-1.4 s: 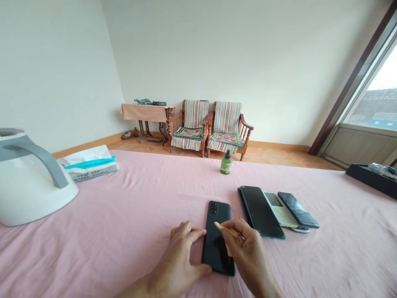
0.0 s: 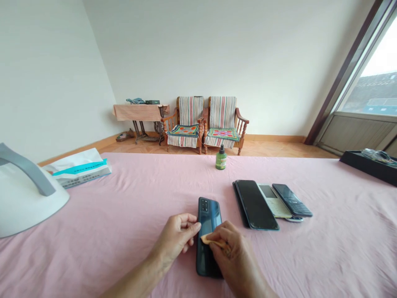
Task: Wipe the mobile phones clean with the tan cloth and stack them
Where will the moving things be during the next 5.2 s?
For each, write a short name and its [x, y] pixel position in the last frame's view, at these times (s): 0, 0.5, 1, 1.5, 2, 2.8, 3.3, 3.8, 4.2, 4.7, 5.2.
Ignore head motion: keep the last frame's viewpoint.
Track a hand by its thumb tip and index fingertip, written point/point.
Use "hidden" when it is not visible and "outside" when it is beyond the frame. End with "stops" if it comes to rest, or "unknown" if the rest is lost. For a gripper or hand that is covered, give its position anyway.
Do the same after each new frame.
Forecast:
tan cloth: [210, 240] [207, 245] [211, 213] [206, 209] [207, 239] [215, 234] [220, 228] [258, 249] [281, 257] [292, 251] [290, 249]
blue-backed smartphone: [209, 232] [209, 234] [211, 241] [210, 244] [208, 248] [209, 252] [213, 246] [220, 221] [254, 195] stops
left hand: [204, 223]/[201, 224] [201, 229]/[201, 210] [202, 232]/[203, 209] [203, 234]/[205, 209] [206, 231]/[209, 214] [206, 235]/[210, 218] [207, 262]/[208, 215] [218, 228]/[219, 224] [259, 213]/[273, 205] [282, 225]/[282, 217] [284, 229]/[276, 210]
right hand: [211, 242]/[204, 246] [213, 249]/[203, 253] [215, 218]/[206, 220] [212, 213]/[202, 212] [216, 250]/[201, 252] [224, 242]/[211, 242] [230, 234]/[219, 234] [265, 260]/[255, 254] [282, 262]/[272, 256] [294, 258]/[286, 249] [293, 257]/[287, 249]

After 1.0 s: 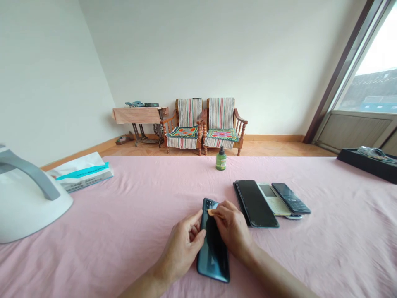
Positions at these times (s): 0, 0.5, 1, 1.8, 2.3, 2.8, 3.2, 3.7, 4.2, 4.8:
tan cloth: [213, 213] [208, 209] [209, 238] [217, 233] [222, 227] [259, 246] [281, 253] [292, 247] [290, 245] [285, 255]
blue-backed smartphone: [213, 240] [213, 243] [211, 247] [212, 250] [215, 245] [222, 220] [254, 194] [256, 194] [256, 194] [257, 201]
left hand: [204, 231]/[205, 208] [205, 233]/[207, 209] [209, 230]/[211, 213] [209, 234]/[212, 218] [211, 260]/[210, 214] [220, 226]/[221, 222] [259, 211]/[272, 203] [282, 223]/[281, 214] [284, 226]/[275, 208] [232, 225]/[233, 215]
right hand: [217, 217]/[208, 219] [214, 212]/[204, 212] [219, 248]/[204, 250] [226, 240]/[214, 241] [232, 232]/[222, 232] [266, 255]/[257, 251] [281, 257]/[272, 252] [293, 253]/[286, 245] [293, 252]/[286, 245] [293, 247]/[278, 243]

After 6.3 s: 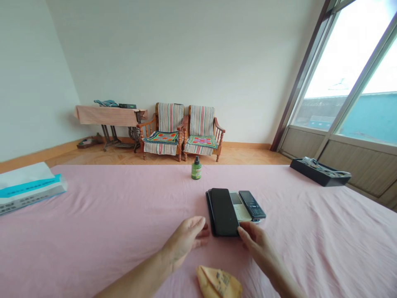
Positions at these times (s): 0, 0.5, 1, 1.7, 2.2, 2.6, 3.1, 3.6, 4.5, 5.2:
blue-backed smartphone: [224, 211] [223, 211] [221, 211] [217, 212] [213, 211] [209, 211] [209, 212] [142, 204] [140, 207] [157, 212]
black smartphone: hidden hidden hidden hidden hidden [221, 214] [219, 217] [154, 206] hidden [141, 198]
black smartphone: [210, 214] hidden hidden hidden hidden hidden hidden hidden [126, 199] [118, 208]
left hand: [206, 218]/[210, 223] [216, 209]/[220, 219] [213, 205]/[216, 217] unknown
right hand: [238, 225]/[236, 226] [235, 230]/[232, 224] [233, 226]/[233, 224] [229, 226]/[227, 224] [221, 220]/[220, 219] [226, 223]/[226, 221] [230, 226]/[228, 225] [230, 231]/[228, 228] stops

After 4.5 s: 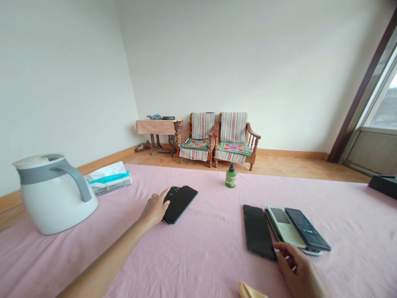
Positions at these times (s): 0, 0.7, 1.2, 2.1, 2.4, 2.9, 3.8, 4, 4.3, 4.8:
blue-backed smartphone: [181, 204] [195, 212] [194, 215] hidden hidden [191, 201] [191, 202] [189, 208] [184, 206] [220, 220]
black smartphone: hidden [182, 196] [182, 202] [181, 218] [181, 218] [181, 218] [184, 217] [188, 216] [188, 216] [186, 205]
black smartphone: [171, 195] [166, 201] [171, 194] [171, 204] [172, 205] [171, 206] [170, 196] [169, 196] [170, 195] [173, 200]
left hand: [171, 201]/[171, 195] [191, 211]/[181, 199] [181, 205]/[177, 196] [166, 206]/[169, 203] [166, 206]/[171, 202] [169, 205]/[169, 201] [183, 225]/[174, 199] [183, 225]/[175, 202] [182, 224]/[175, 198] [179, 216]/[175, 205]
right hand: [276, 253]/[273, 249] [277, 253]/[272, 249] [230, 241]/[226, 234] unknown

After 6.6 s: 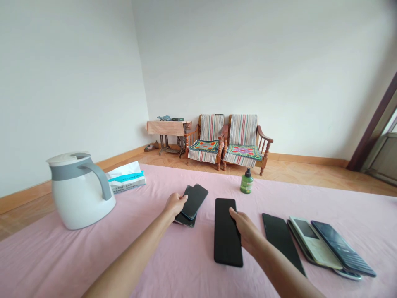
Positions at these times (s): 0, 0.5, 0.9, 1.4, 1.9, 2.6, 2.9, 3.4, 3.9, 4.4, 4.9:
blue-backed smartphone: [228, 231] [256, 255] [260, 256] [261, 258] [260, 260] [253, 245] [227, 222] [192, 199] [193, 198] [189, 201] [189, 201]
black smartphone: [194, 201] [193, 202] [192, 202] [197, 197] [192, 199] [199, 217] stops
right hand: [226, 208]/[223, 213] [255, 228]/[248, 230] [257, 233]/[252, 234] [257, 234]/[252, 234] [258, 233]/[252, 236] [261, 230]/[249, 226] [263, 233]/[253, 233] [286, 229]/[280, 231] [286, 229]/[285, 230] [289, 259]/[289, 262] [284, 253]/[287, 247]

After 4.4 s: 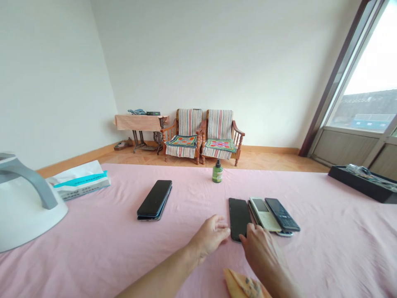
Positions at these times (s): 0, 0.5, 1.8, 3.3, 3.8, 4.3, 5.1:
black smartphone: [239, 218] [238, 218] [218, 213] [165, 191] [155, 196] stops
dark keypad phone: [282, 214] [282, 214] [282, 214] [282, 214] [282, 214] [277, 208] [214, 222]
left hand: [231, 233]/[228, 220] [233, 231]/[230, 221] [228, 215]/[230, 227] [168, 196]/[160, 178] [203, 246]/[212, 230] [203, 248]/[212, 239] [201, 244]/[205, 214]
right hand: [246, 234]/[246, 237] [242, 230]/[246, 225] [225, 233]/[225, 241] [224, 238]/[217, 236] [272, 209]/[274, 199] [275, 211]/[280, 211] [217, 232]/[215, 223]

